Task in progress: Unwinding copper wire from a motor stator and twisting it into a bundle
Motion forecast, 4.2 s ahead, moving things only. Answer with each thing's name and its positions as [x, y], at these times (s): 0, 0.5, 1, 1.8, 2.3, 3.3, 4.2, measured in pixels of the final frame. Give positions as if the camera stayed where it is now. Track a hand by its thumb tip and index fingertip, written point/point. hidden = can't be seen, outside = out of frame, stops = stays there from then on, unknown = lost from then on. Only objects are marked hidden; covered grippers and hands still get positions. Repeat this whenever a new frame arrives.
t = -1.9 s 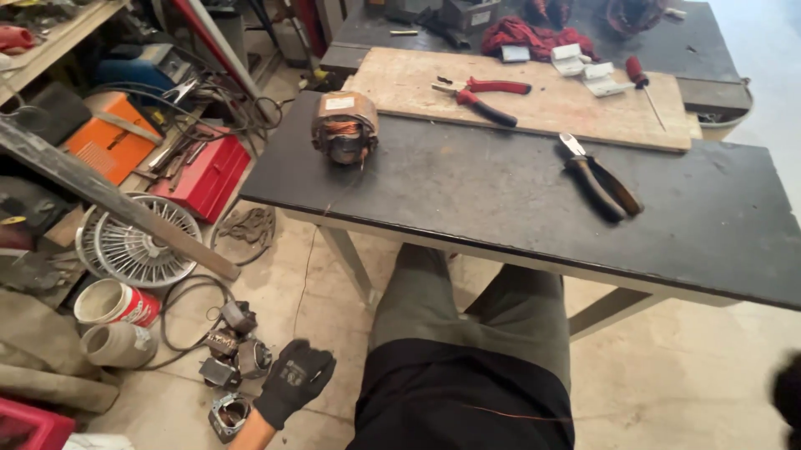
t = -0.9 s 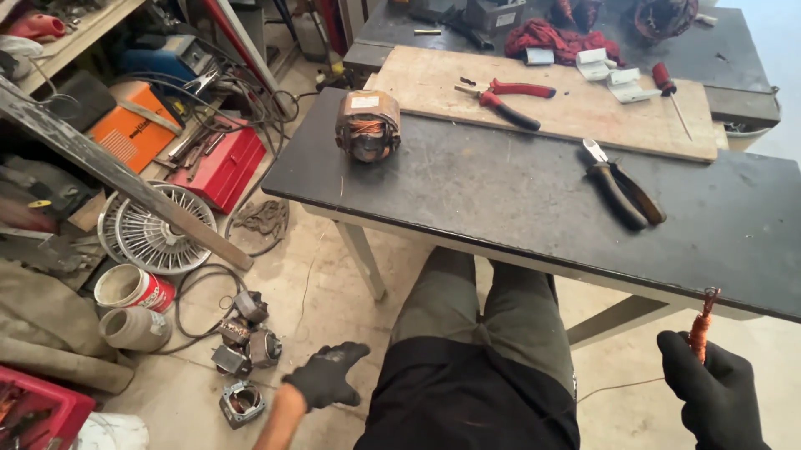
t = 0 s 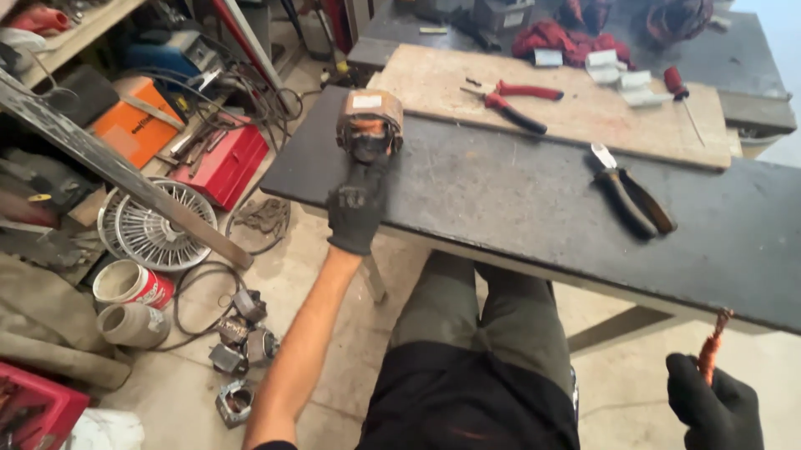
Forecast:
twisted copper wire bundle: [711, 351] [711, 355] [695, 348] [701, 349] [719, 363] [719, 363] [611, 320]
left hand: [379, 180]/[385, 157] [347, 181]/[354, 165] [369, 147]/[368, 152] [367, 163]/[363, 173] [354, 162]/[349, 181] [384, 191]/[377, 201] [289, 331]/[256, 312]
right hand: [669, 359]/[700, 402] [673, 370]/[701, 410] [657, 361]/[691, 406] [665, 364]/[696, 410] [684, 374]/[715, 422] [682, 377]/[718, 421] [616, 339]/[596, 340]

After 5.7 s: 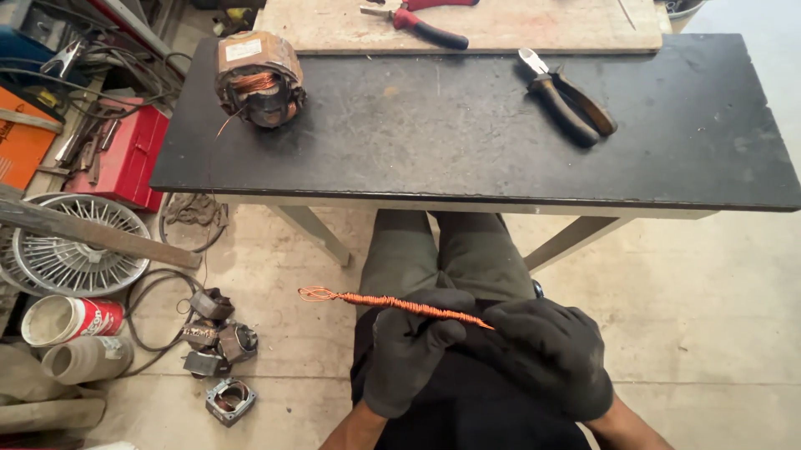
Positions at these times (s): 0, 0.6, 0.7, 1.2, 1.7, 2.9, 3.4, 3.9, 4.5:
twisted copper wire bundle: [396, 304] [415, 302] [420, 297] [405, 301] [424, 299] [396, 286] [378, 341] [399, 283] [399, 285]
left hand: [461, 323]/[465, 302] [466, 337]/[471, 314] [464, 334]/[471, 314] [465, 328]/[473, 310] [468, 348]/[475, 331] [459, 329]/[468, 315] [459, 330]/[469, 312] [465, 321]/[445, 326] [468, 328]/[449, 336]
right hand: [497, 337]/[495, 319] [509, 329]/[511, 353] [505, 326]/[515, 358] [504, 334]/[500, 328] [493, 347]/[494, 359] [484, 343]/[471, 314] [482, 340]/[474, 304] [490, 332]/[489, 307] [501, 329]/[481, 321]

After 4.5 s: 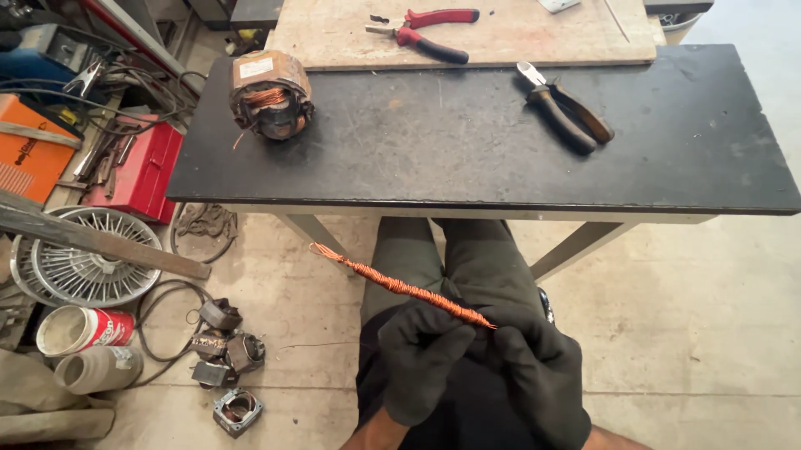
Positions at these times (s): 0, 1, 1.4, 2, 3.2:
twisted copper wire bundle: [403, 288] [403, 292] [395, 292] [402, 306] [412, 296]
left hand: [471, 329]/[453, 336] [454, 317]/[458, 299] [458, 327]/[458, 309] [458, 327]/[462, 309] [466, 333]/[473, 324]
right hand: [503, 329]/[483, 322] [477, 341]/[462, 308] [491, 340]/[466, 323] [488, 351]/[483, 311] [494, 321]/[500, 380]

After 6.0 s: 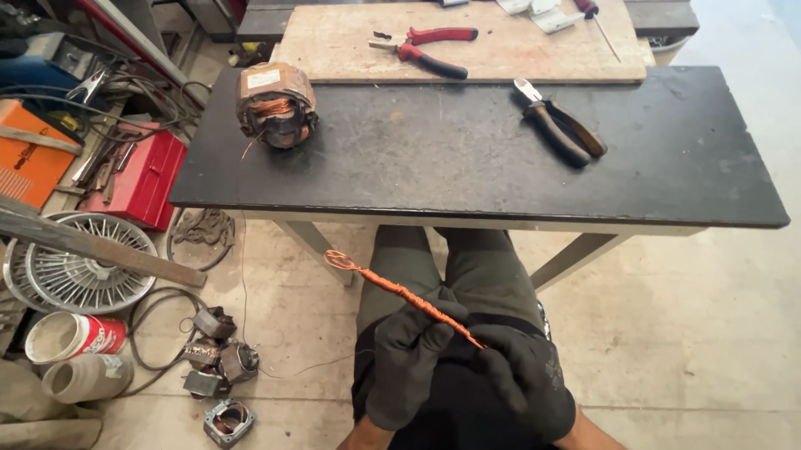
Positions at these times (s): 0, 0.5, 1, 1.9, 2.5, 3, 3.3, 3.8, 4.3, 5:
twisted copper wire bundle: [408, 295] [417, 293] [417, 295] [427, 291] [429, 298] [424, 290] [431, 293] [429, 295] [416, 295] [429, 293]
right hand: [490, 351]/[475, 332] [479, 363]/[488, 328] [476, 344]/[480, 367] [485, 364]/[493, 364] [479, 343]/[491, 381] [495, 349]/[476, 334] [485, 357]/[509, 377] [502, 348]/[478, 327] [486, 353]/[485, 393] [492, 343]/[485, 364]

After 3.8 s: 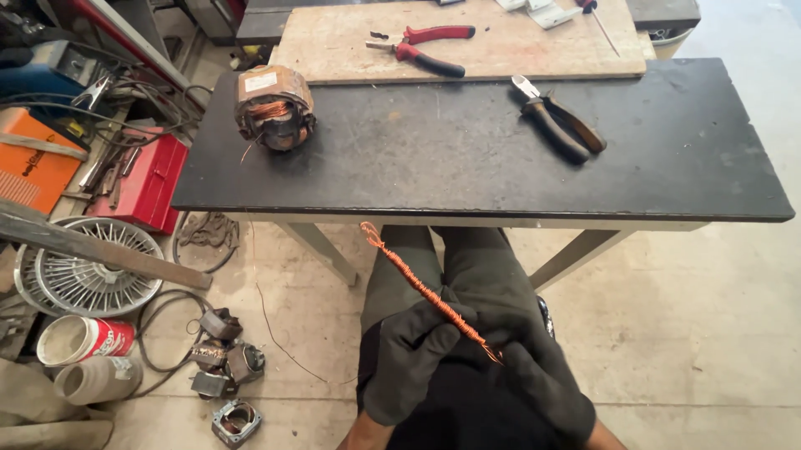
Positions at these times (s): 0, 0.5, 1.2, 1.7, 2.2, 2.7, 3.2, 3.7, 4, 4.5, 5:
right hand: [504, 345]/[479, 326] [487, 351]/[486, 391] [494, 341]/[487, 362] [495, 342]/[490, 385] [491, 346]/[488, 376] [479, 366]/[471, 332] [487, 337]/[496, 365] [487, 348]/[490, 380] [476, 346]/[478, 372] [483, 346]/[516, 383] [485, 353]/[478, 330]

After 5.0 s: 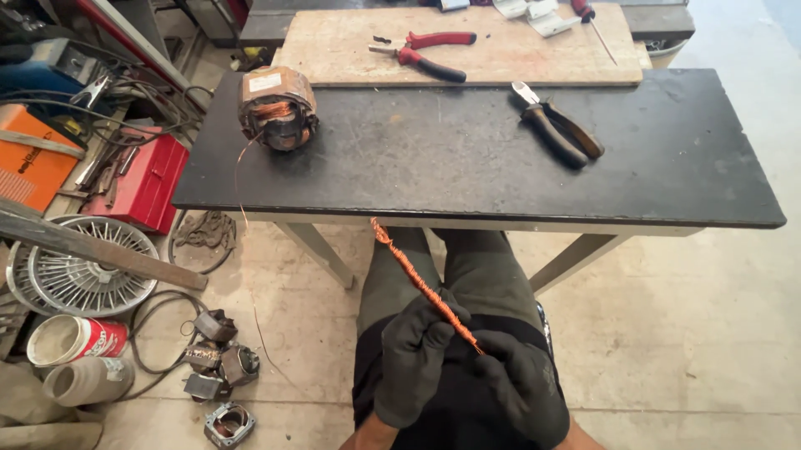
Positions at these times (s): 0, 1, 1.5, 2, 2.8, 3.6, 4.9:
right hand: [484, 357]/[477, 334] [481, 361]/[470, 333] [485, 340]/[504, 387] [486, 356]/[479, 328] [477, 359]/[472, 330] [490, 350]/[469, 333] [487, 349]/[471, 339]

